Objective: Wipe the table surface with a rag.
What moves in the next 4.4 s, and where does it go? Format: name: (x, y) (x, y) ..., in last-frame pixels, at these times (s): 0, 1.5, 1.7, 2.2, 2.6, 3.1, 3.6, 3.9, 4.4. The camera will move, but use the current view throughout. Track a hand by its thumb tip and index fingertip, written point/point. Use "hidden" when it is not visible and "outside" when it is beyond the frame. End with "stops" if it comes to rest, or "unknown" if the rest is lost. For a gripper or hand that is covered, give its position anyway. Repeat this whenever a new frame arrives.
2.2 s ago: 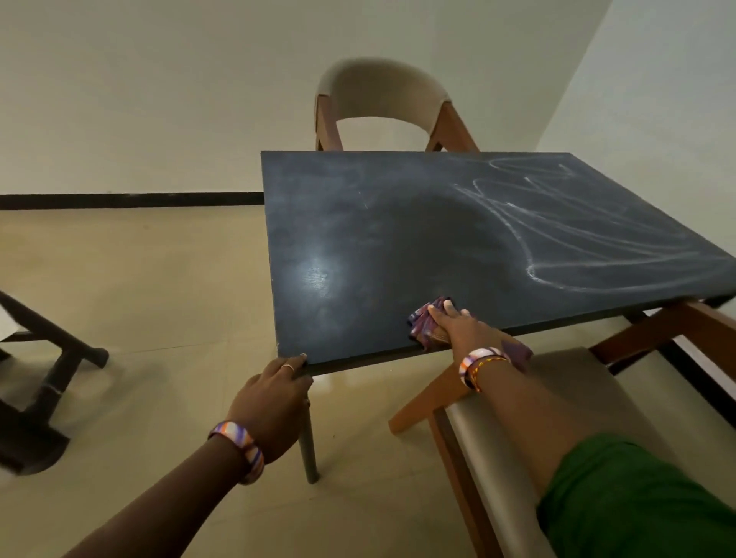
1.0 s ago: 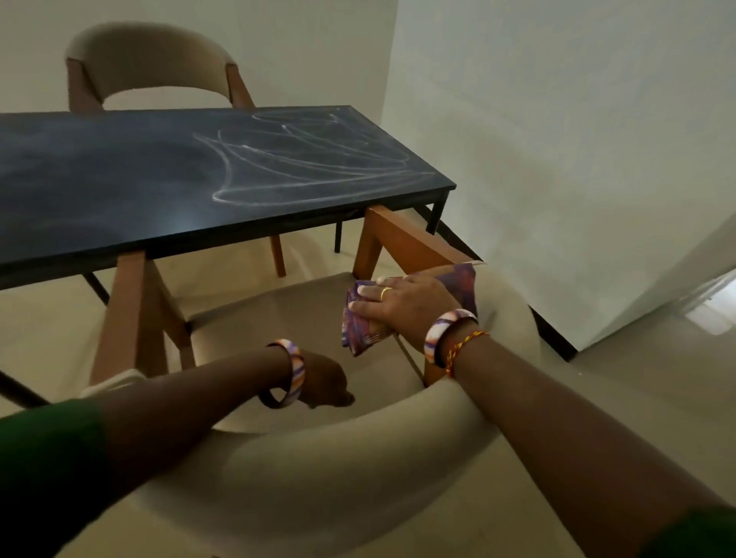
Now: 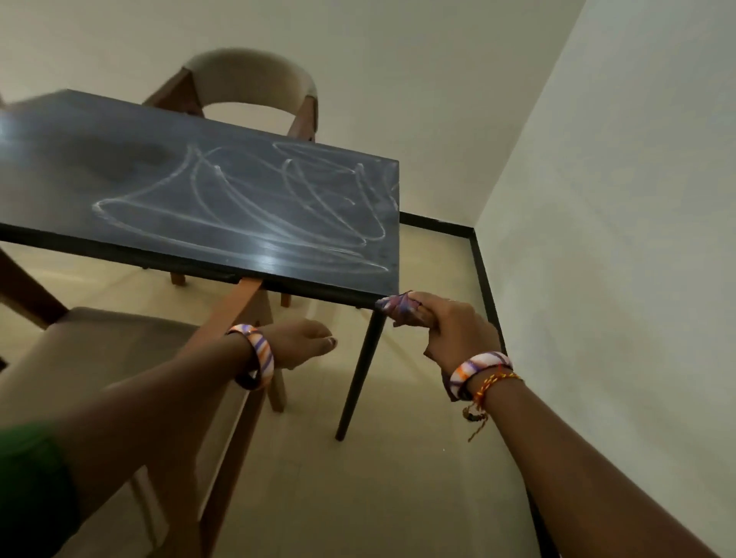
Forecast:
purple patterned rag: (416, 316) (376, 210) (380, 238) (378, 216) (374, 212) (376, 251) (373, 255) (378, 215) (377, 240)
left hand: (335, 340)/(333, 336) (293, 276)/(294, 305) (294, 274)/(295, 300) (297, 272)/(298, 297) (298, 271)/(301, 294) (303, 269)/(304, 291) (297, 270)/(300, 292) (293, 273)/(298, 293) (294, 274)/(297, 298)
right hand: (427, 319)/(408, 287) (371, 216)/(359, 200) (374, 252)/(351, 234) (366, 222)/(351, 206) (364, 219)/(347, 204) (371, 250)/(347, 235) (369, 267)/(344, 250) (369, 216)/(356, 202) (370, 248)/(347, 234)

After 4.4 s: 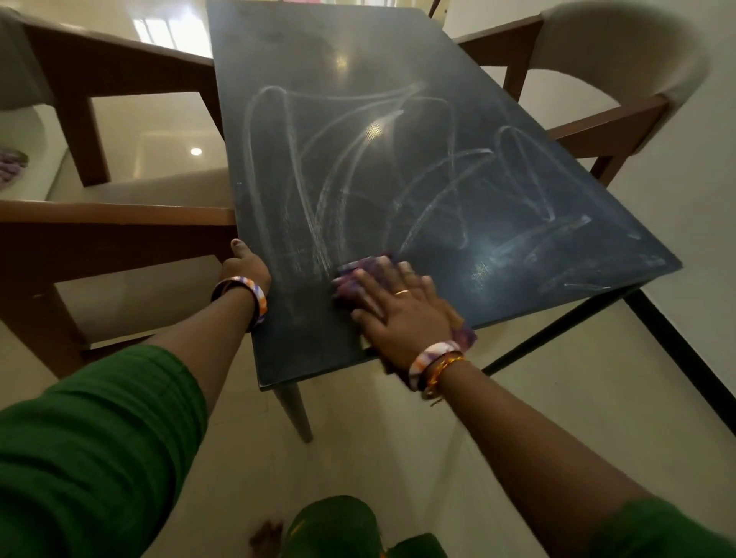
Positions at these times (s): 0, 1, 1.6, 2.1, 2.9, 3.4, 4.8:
purple patterned rag: (393, 308) (448, 314) (390, 325) (273, 336) (277, 278) (339, 276) (365, 259)
left hand: (233, 239)/(246, 270) (234, 240)/(244, 271) (234, 240)/(241, 268) (208, 254)/(255, 294) (200, 235)/(244, 269) (230, 239)/(244, 269) (230, 237)/(250, 267)
right hand: (358, 305)/(360, 262) (412, 307)/(435, 271) (373, 373)/(375, 305) (242, 330)/(228, 279) (265, 268)/(259, 232) (311, 278)/(304, 238) (347, 256)/(339, 221)

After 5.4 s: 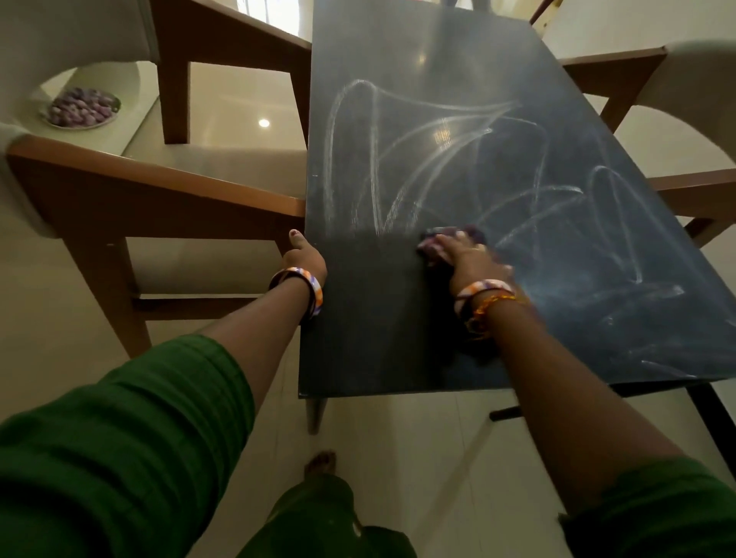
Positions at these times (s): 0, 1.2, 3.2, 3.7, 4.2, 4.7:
purple patterned rag: (462, 274) (390, 285) hidden outside outside (694, 263)
right hand: (444, 256)/(437, 230) (352, 309)/(347, 256) unknown

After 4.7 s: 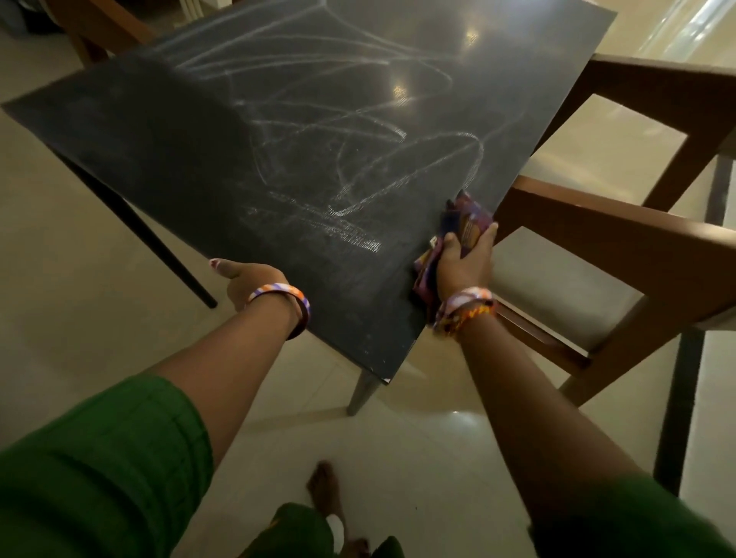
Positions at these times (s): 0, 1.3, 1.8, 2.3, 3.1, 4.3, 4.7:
purple patterned rag: (451, 255) (388, 313) (424, 254) (449, 221) (377, 306) (419, 224) (352, 234)
right hand: (441, 235)/(492, 229) (366, 299)/(387, 258) (398, 245)/(417, 214) (430, 203)/(447, 180) (360, 304)/(332, 266) (400, 213)/(385, 186) (340, 237)/(293, 212)

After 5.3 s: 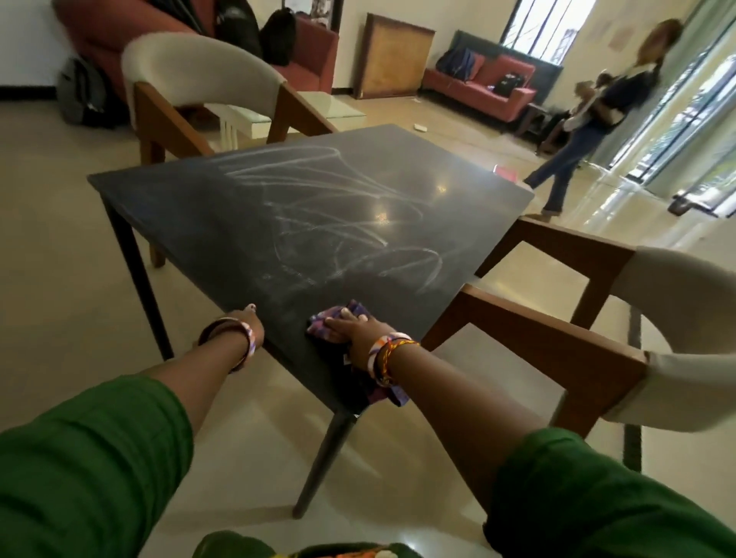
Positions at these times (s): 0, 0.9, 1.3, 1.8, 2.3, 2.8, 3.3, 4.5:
purple patterned rag: (351, 345) (351, 382) (318, 314) (362, 328) (327, 293) (291, 274) (269, 267) (294, 249)
left hand: (252, 312)/(235, 312) (241, 326)/(260, 278) (196, 292)/(231, 250) (199, 275)/(225, 251) (202, 277)/(225, 253) (203, 278)/(227, 253) (205, 277)/(227, 253) (210, 205)/(216, 188)
right hand: (350, 355)/(324, 314) (338, 378)/(331, 343) (299, 300)/(308, 278) (340, 308)/(378, 300) (315, 276)/(336, 262) (272, 261)/(290, 244) (246, 253)/(265, 237) (262, 230)/(285, 220)

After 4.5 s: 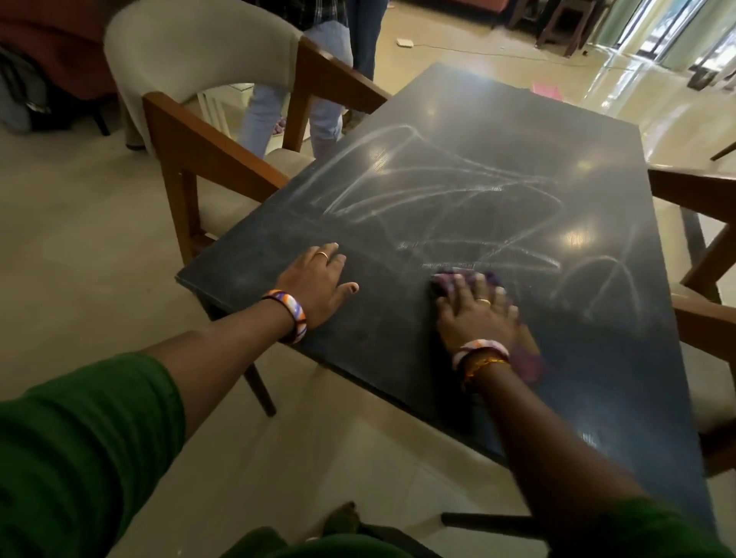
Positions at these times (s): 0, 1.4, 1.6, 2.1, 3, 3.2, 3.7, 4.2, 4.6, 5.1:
purple patterned rag: (483, 316) (419, 276) (454, 278) (404, 270) (499, 273) (481, 273) (480, 265) (371, 232) (327, 214) (353, 196)
left hand: (356, 280)/(343, 246) (336, 268)/(325, 236) (340, 269)/(324, 238) (333, 260)/(325, 232) (342, 268)/(321, 240) (343, 268)/(320, 240) (295, 207)/(301, 194) (270, 207)/(285, 178) stops
right hand: (431, 297)/(445, 270) (386, 268)/(394, 240) (434, 269)/(442, 244) (369, 263)/(373, 235) (472, 259)/(484, 238) (437, 253)/(451, 232) (453, 245)/(474, 230) (354, 220)/(369, 199) (297, 204)/(309, 183) (374, 168)/(365, 157)

